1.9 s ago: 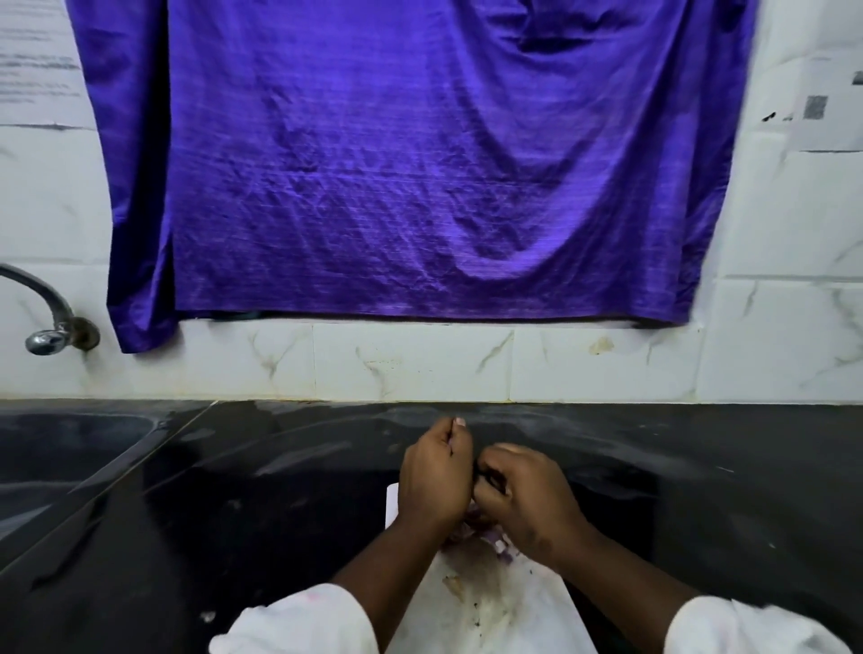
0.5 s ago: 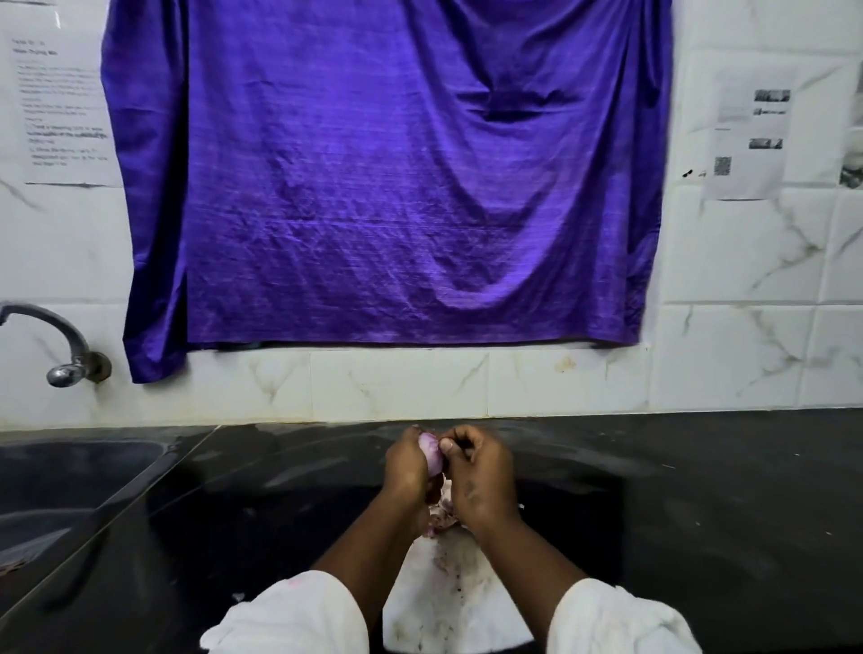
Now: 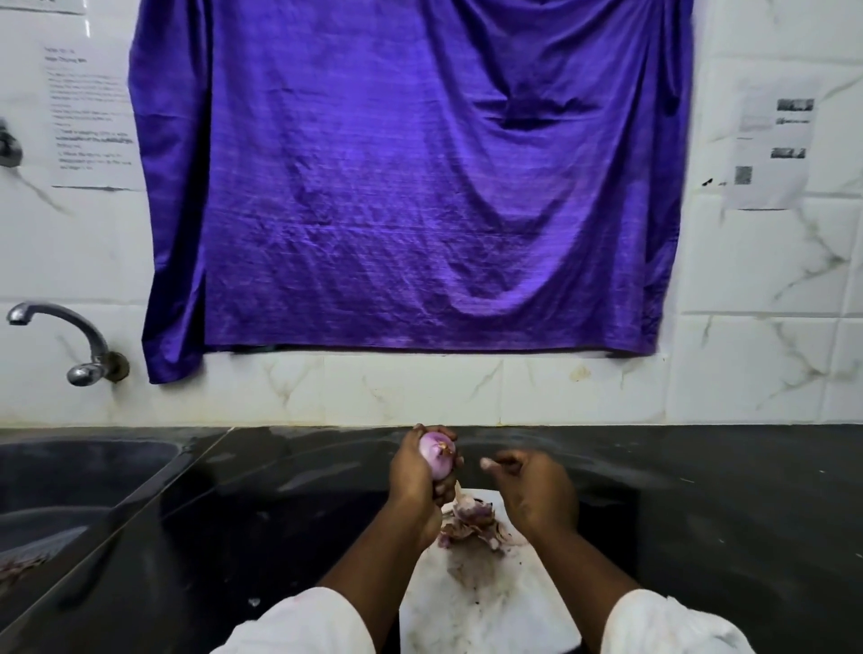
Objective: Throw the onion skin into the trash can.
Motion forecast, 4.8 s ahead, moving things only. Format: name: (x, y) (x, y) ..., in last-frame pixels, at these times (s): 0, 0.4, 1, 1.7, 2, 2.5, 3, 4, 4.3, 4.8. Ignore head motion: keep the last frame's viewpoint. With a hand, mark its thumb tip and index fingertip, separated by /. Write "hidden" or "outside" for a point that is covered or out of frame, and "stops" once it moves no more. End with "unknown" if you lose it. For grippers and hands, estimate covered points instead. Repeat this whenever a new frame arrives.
purple onion: (437, 453) (438, 455) (447, 449) (443, 454) (449, 454) (452, 438) (431, 378) (449, 430) (457, 436) (455, 454)
left hand: (421, 436)/(456, 445) (425, 445)/(451, 448) (423, 426)/(447, 455) (429, 436)/(456, 444) (430, 433)/(455, 447) (431, 416)/(451, 434) (409, 358)/(437, 362) (435, 406)/(461, 419) (439, 413)/(469, 427) (445, 433)/(469, 440)
right hand: (491, 462)/(494, 461) (454, 461)/(448, 456) (456, 457)/(467, 473) (489, 454)/(473, 455) (460, 450)/(459, 446) (457, 439)/(456, 454) (478, 505)/(487, 517) (461, 437)/(458, 460) (466, 448)/(473, 465) (494, 470)/(520, 490)

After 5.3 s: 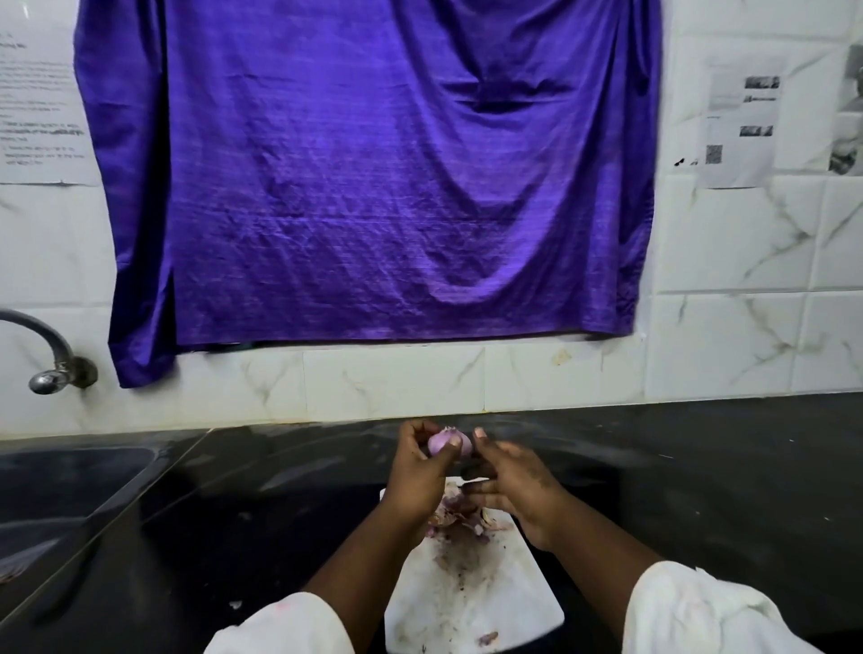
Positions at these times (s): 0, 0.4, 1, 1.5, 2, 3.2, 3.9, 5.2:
purple onion: (449, 442) (464, 457) (503, 458) (471, 447) (476, 464) (478, 490) (474, 481) (401, 436)
pile of onion skins: (457, 512) (457, 512) (457, 512) (452, 499) (472, 521) (471, 532) (484, 531) (357, 475)
left hand: (458, 439)/(444, 434) (478, 470)/(451, 443) (508, 621)/(484, 508) (441, 440)/(427, 447) (425, 440)/(450, 463) (496, 573)/(454, 478) (519, 573)/(476, 472) (372, 479)/(358, 464)
right hand: (472, 433)/(460, 454) (476, 457)/(457, 465) (510, 442)/(500, 461) (475, 433)/(467, 443) (479, 443)/(467, 456) (483, 471)/(468, 494) (480, 460)/(461, 477) (412, 414)/(386, 435)

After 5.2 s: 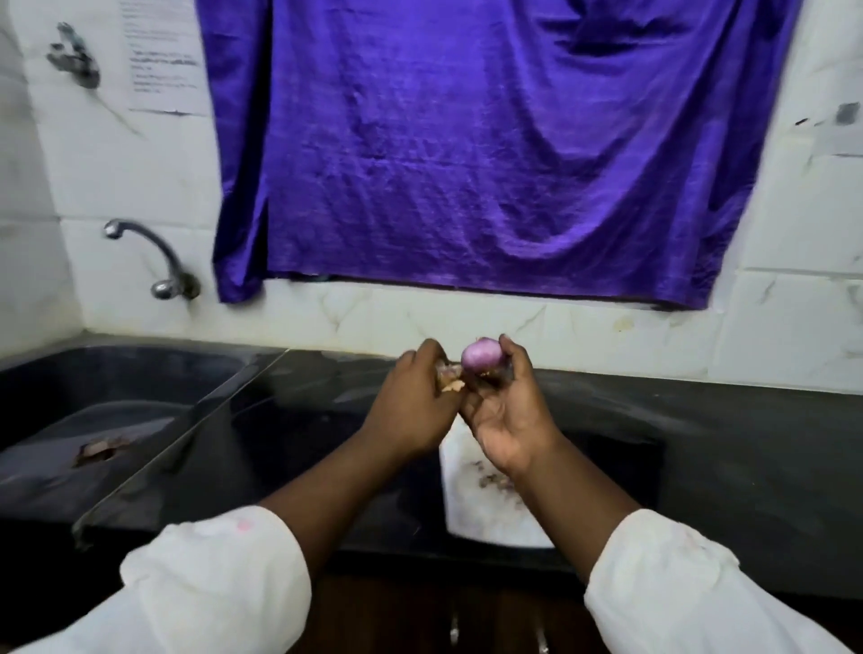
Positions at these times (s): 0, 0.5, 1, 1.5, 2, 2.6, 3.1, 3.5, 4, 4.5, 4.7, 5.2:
purple onion: (483, 357) (144, 569) outside outside (394, 466) (546, 418) (544, 418) (531, 427) (548, 419) (536, 426) stops
pile of onion skins: (450, 378) (129, 596) outside outside stops
small onion skin scraps: (495, 481) (495, 481) (495, 481) (495, 481) (495, 481) (530, 485) (548, 493) hidden hidden hidden hidden hidden
left hand: (454, 389)/(444, 375) (113, 621)/(95, 609) outside outside (367, 529)/(376, 509) (521, 450)/(522, 442) (551, 494)/(555, 476) (552, 492)/(539, 494) (564, 505)/(550, 485) (582, 569)/(547, 531) (579, 564)/(540, 552) (542, 557)/(538, 562)
right hand: (495, 339)/(469, 355) (149, 552)/(133, 556) outside outside (371, 478)/(390, 445) (544, 403)/(547, 406) (542, 403)/(546, 407) (526, 409)/(528, 414) (546, 399)/(546, 405) (528, 411)/(534, 412) stops

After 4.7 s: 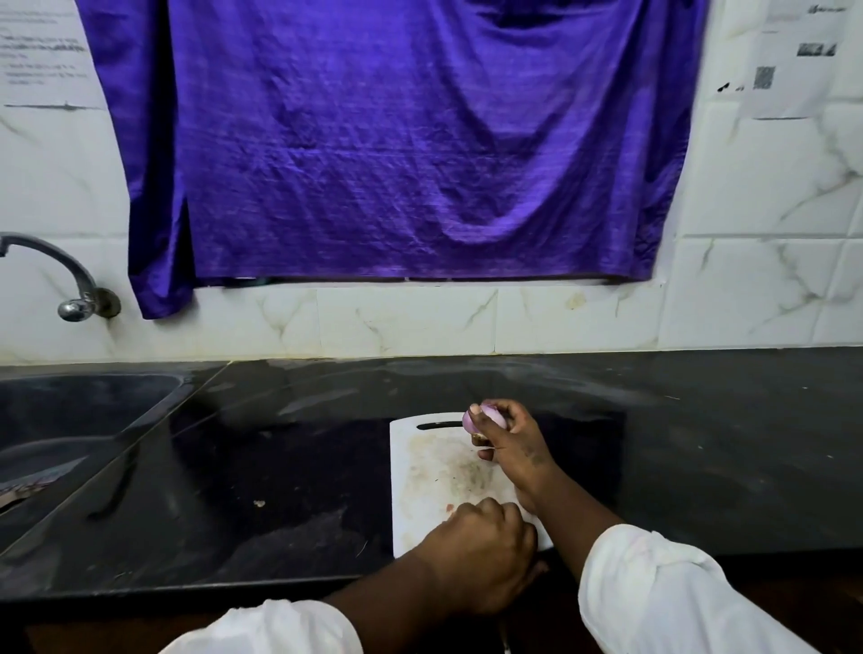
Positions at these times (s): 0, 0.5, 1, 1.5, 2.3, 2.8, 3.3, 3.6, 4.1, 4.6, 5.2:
purple onion: (483, 421) (481, 426) (483, 431) (483, 434) outside outside outside outside (407, 428) (469, 426) (461, 446)
left hand: (533, 561)/(493, 553) (495, 559)/(492, 564) (443, 435)/(428, 469) (535, 611)/(515, 633) outside outside outside outside (389, 449)/(387, 424) (456, 437)/(457, 427) (451, 445)/(446, 437)
right hand: (471, 406)/(480, 406) (469, 411)/(478, 409) (483, 410)/(483, 416) (482, 414)/(481, 422) outside outside outside outside (397, 440)/(402, 416) (473, 445)/(473, 425) (471, 467)/(475, 440)

